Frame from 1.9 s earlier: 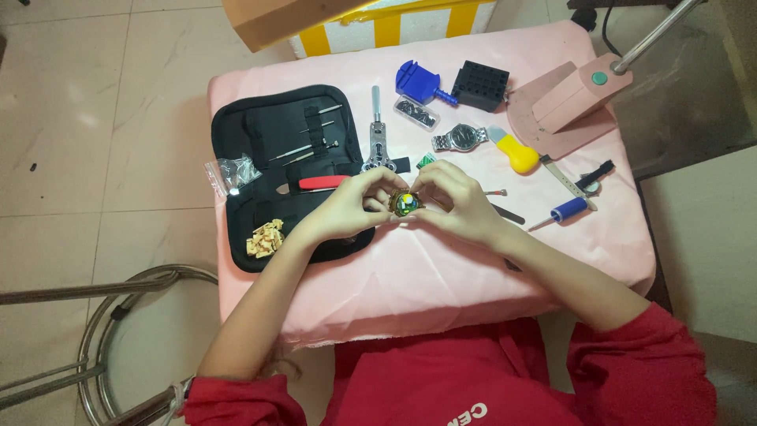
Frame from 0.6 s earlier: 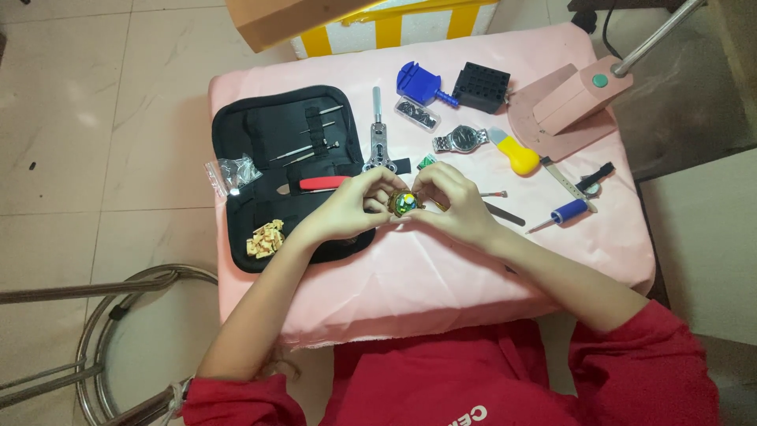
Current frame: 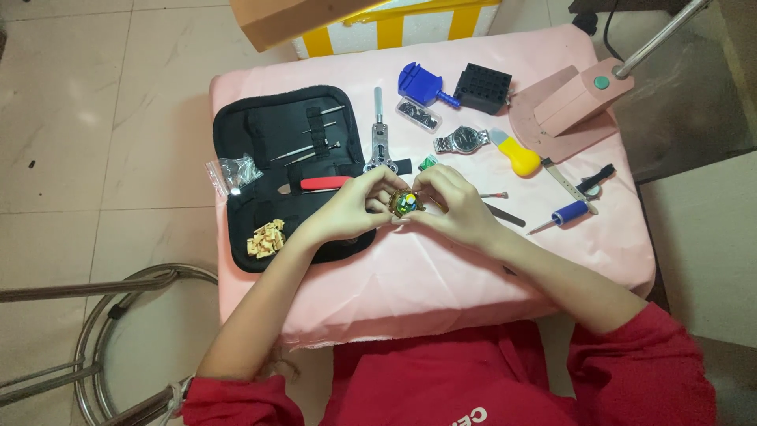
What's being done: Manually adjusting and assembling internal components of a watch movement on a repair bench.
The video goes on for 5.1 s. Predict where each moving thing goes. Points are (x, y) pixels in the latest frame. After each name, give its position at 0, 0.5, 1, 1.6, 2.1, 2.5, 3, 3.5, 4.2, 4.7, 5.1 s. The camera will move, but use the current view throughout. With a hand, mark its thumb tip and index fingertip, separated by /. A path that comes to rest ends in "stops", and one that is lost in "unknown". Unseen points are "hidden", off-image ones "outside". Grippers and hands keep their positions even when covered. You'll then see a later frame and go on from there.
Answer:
left hand: (396, 222)/(405, 189) (394, 222)/(405, 189) (400, 223)/(415, 182) (397, 224)/(409, 190) (397, 222)/(407, 190) (396, 224)/(406, 191) (397, 223)/(406, 191) (390, 221)/(403, 190) (406, 201)/(409, 185) stops
right hand: (400, 218)/(416, 191) (401, 220)/(417, 194) (406, 216)/(417, 192) (409, 215)/(420, 193) (407, 212)/(417, 193) (404, 211)/(415, 192) (401, 214)/(413, 181) (402, 212)/(409, 176) (399, 208)/(401, 177) (418, 205)/(409, 164) (416, 215)/(411, 164)

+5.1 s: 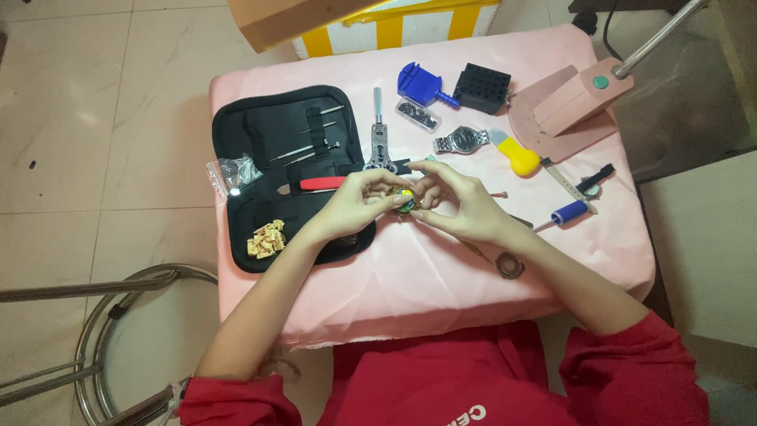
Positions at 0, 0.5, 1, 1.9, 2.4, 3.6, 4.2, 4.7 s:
gold watch with exposed green movement: (405, 201) (403, 192) (403, 194) (410, 193) (413, 192) (420, 194) (422, 194) (417, 190)
right hand: (416, 216)/(410, 164) (418, 207)/(419, 159) (415, 207)/(419, 157) (415, 205)/(411, 175) (420, 200)/(421, 182) (424, 187)/(420, 177) (427, 205)/(427, 185) (417, 204)/(420, 176)

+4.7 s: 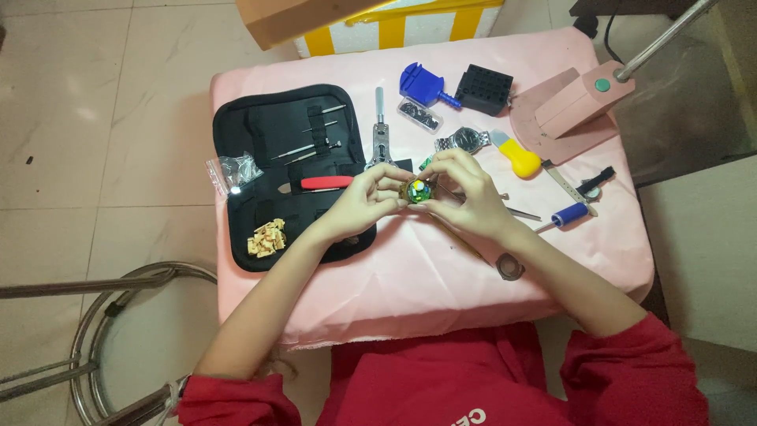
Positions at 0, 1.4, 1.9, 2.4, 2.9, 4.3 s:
left hand: (403, 201)/(411, 175) (405, 203)/(414, 177) (407, 206)/(415, 179) (420, 199)/(410, 181) (419, 195)/(409, 178) (403, 180)/(410, 176)

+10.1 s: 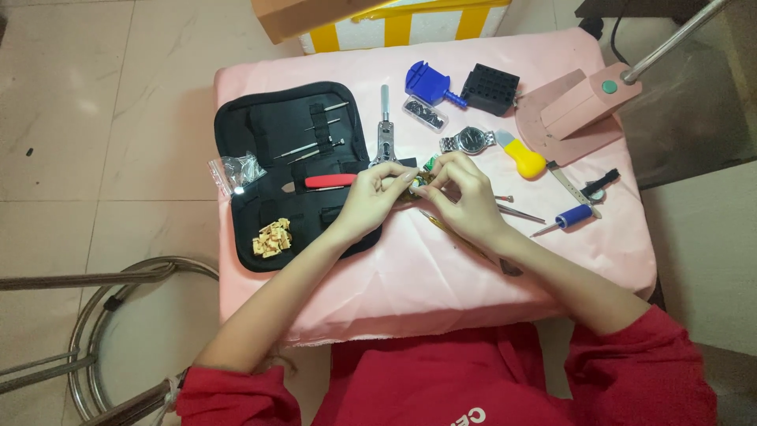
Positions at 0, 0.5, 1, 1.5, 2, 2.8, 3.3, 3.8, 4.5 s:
left hand: (412, 173)/(418, 170) (410, 172)/(417, 171) (409, 168)/(416, 170) (412, 171)/(418, 169) (414, 175)/(419, 167) (411, 166)/(424, 166) (408, 170)/(423, 170) (407, 179)/(418, 173) (421, 199)/(419, 181)
right hand: (419, 186)/(433, 188) (422, 184)/(432, 187) (422, 183)/(433, 187) (421, 183)/(433, 187) (415, 200)/(420, 163) (417, 198)/(420, 176) (414, 200)/(417, 178) (413, 200)/(413, 178) (415, 203)/(414, 184)

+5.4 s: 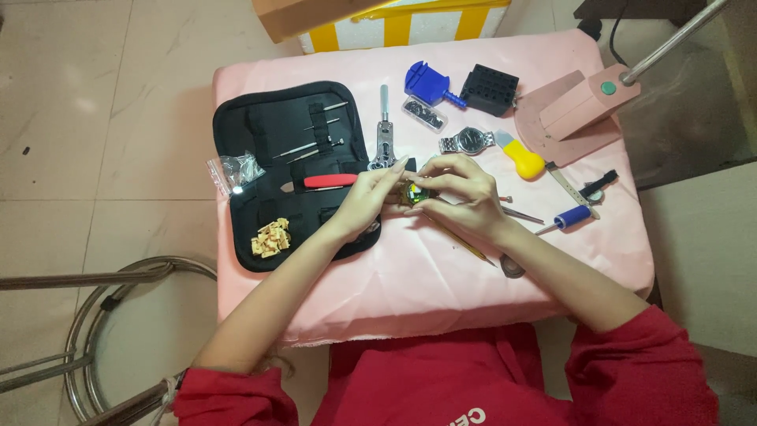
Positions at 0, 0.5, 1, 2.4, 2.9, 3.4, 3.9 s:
left hand: (410, 163)/(426, 173) (413, 168)/(431, 172) (406, 171)/(423, 173) (410, 176)/(424, 175) (412, 178)/(426, 173) (407, 176)/(424, 169) (420, 200)/(423, 178)

